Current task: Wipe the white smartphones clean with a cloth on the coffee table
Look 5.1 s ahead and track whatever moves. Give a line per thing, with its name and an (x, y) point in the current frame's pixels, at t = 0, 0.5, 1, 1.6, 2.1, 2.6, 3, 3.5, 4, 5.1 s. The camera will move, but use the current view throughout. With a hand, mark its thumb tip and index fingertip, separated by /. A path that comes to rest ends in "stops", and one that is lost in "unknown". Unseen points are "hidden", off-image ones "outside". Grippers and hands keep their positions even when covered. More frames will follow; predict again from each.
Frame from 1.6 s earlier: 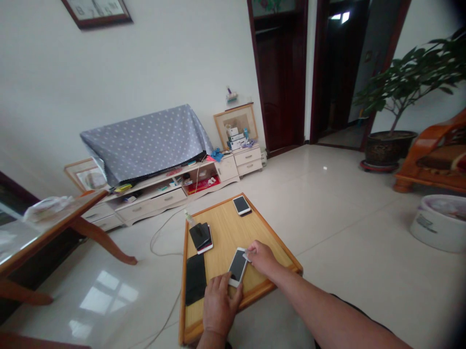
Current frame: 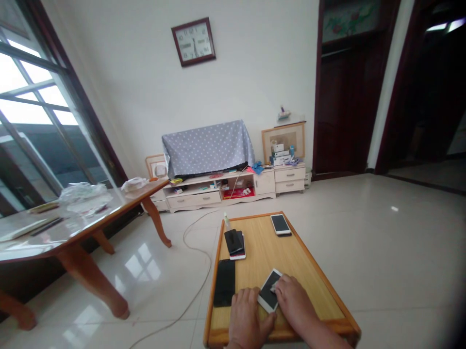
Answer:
small white wiping cloth: (275, 287) (274, 291) (268, 290) (262, 291) (273, 273) (276, 276) (281, 282) (276, 291) (261, 291) (273, 283)
left hand: (272, 315)/(262, 294) (271, 316)/(259, 292) (264, 310)/(257, 286) (263, 308)/(258, 287) (267, 309)/(257, 286) (267, 308)/(258, 287) (268, 308)/(259, 288) (267, 310)/(259, 288) (261, 310)/(258, 288) (265, 308)/(259, 289)
right hand: (279, 290)/(276, 299) (278, 297)/(271, 302) (268, 303)/(264, 292) (265, 295)/(261, 283) (272, 283)/(270, 271) (274, 290)/(273, 278) (279, 295)/(277, 287) (273, 302)/(271, 298) (261, 305)/(258, 298) (271, 294)/(267, 285)

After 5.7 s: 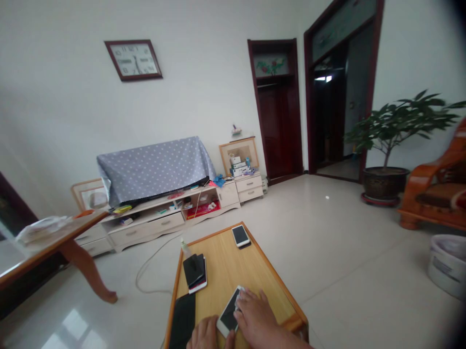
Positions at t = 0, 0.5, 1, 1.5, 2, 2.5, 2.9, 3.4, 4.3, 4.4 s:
white smartphone: (230, 313) (232, 310) (236, 304) (240, 310) (239, 315) (235, 317) (236, 313) (233, 316) stops
small white wiping cloth: (239, 300) (245, 287) (252, 293) (253, 295) (252, 296) (247, 302) hidden hidden (234, 296) (234, 299)
right hand: (239, 313)/(234, 305) (245, 290)/(243, 289) (249, 286)/(250, 283) (253, 294)/(252, 290) (252, 296)/(249, 291) (250, 300)/(247, 305) (231, 343)/(225, 330) (232, 328)/(228, 311) (231, 307)/(229, 296) (228, 318)/(225, 305)

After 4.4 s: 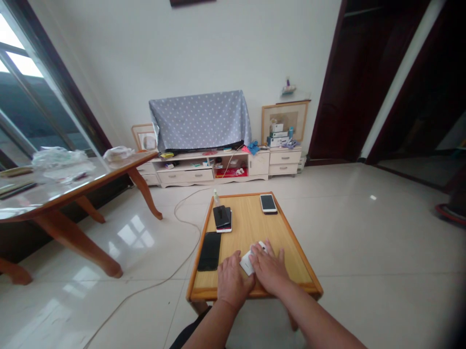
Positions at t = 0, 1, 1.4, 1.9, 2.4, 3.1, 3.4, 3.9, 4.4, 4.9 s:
small white wiping cloth: (258, 247) (255, 268) (255, 266) (255, 258) (254, 251) (259, 248) (261, 247) (260, 248) (261, 243) (266, 239)
right hand: (251, 258)/(249, 248) (257, 275)/(256, 263) (255, 275)/(257, 261) (252, 269)/(249, 258) (254, 258)/(252, 250) (263, 254)/(259, 242) (262, 255)/(259, 243) (265, 254)/(261, 242) (265, 248)/(261, 240) (269, 240)/(264, 237)

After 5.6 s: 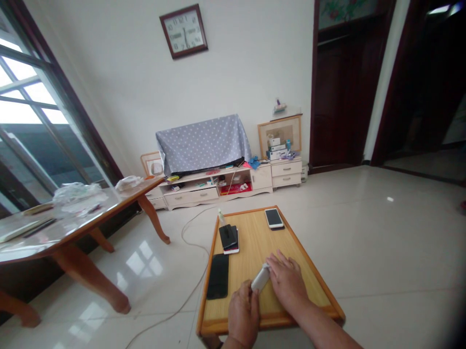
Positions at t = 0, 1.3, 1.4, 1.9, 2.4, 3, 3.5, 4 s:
white smartphone: (261, 278) (269, 256) (270, 256) (274, 267) (254, 267) (244, 264) (231, 301) outside
small white wiping cloth: (267, 266) (271, 266) (272, 267) (280, 256) (260, 274) (259, 264) (254, 302) outside
left hand: (255, 291)/(255, 286) (267, 277)/(266, 270) (268, 278)/(267, 270) (276, 286)/(267, 269) (268, 286)/(265, 273) (258, 280)/(256, 267) (248, 331)/(247, 306) outside
right hand: (272, 272)/(263, 264) (267, 264)/(271, 252) (268, 263)/(272, 251) (271, 255)/(280, 245) (260, 268)/(255, 258) (267, 258)/(265, 259) (270, 295)/(270, 295) outside

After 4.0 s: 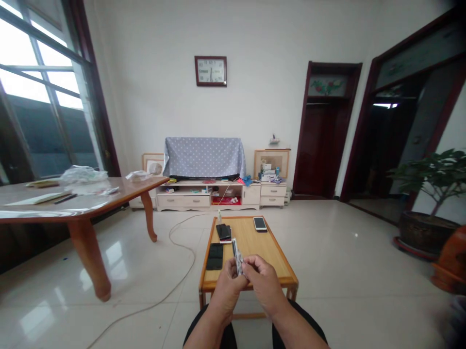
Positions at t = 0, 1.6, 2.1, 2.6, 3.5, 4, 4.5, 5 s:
white smartphone: (237, 259) hidden hidden (247, 269) (252, 275) (256, 275) (263, 280) (265, 284)
small white wiping cloth: (242, 266) (255, 274) (261, 279) (275, 283) (280, 281) (277, 275) (275, 266) (280, 272)
right hand: (243, 265)/(242, 267) (255, 268)/(258, 273) (263, 271)/(263, 275) (275, 271)/(273, 271) (282, 273)/(278, 269) (279, 271)/(277, 269) (280, 268)/(278, 267) (285, 274)/(283, 271)

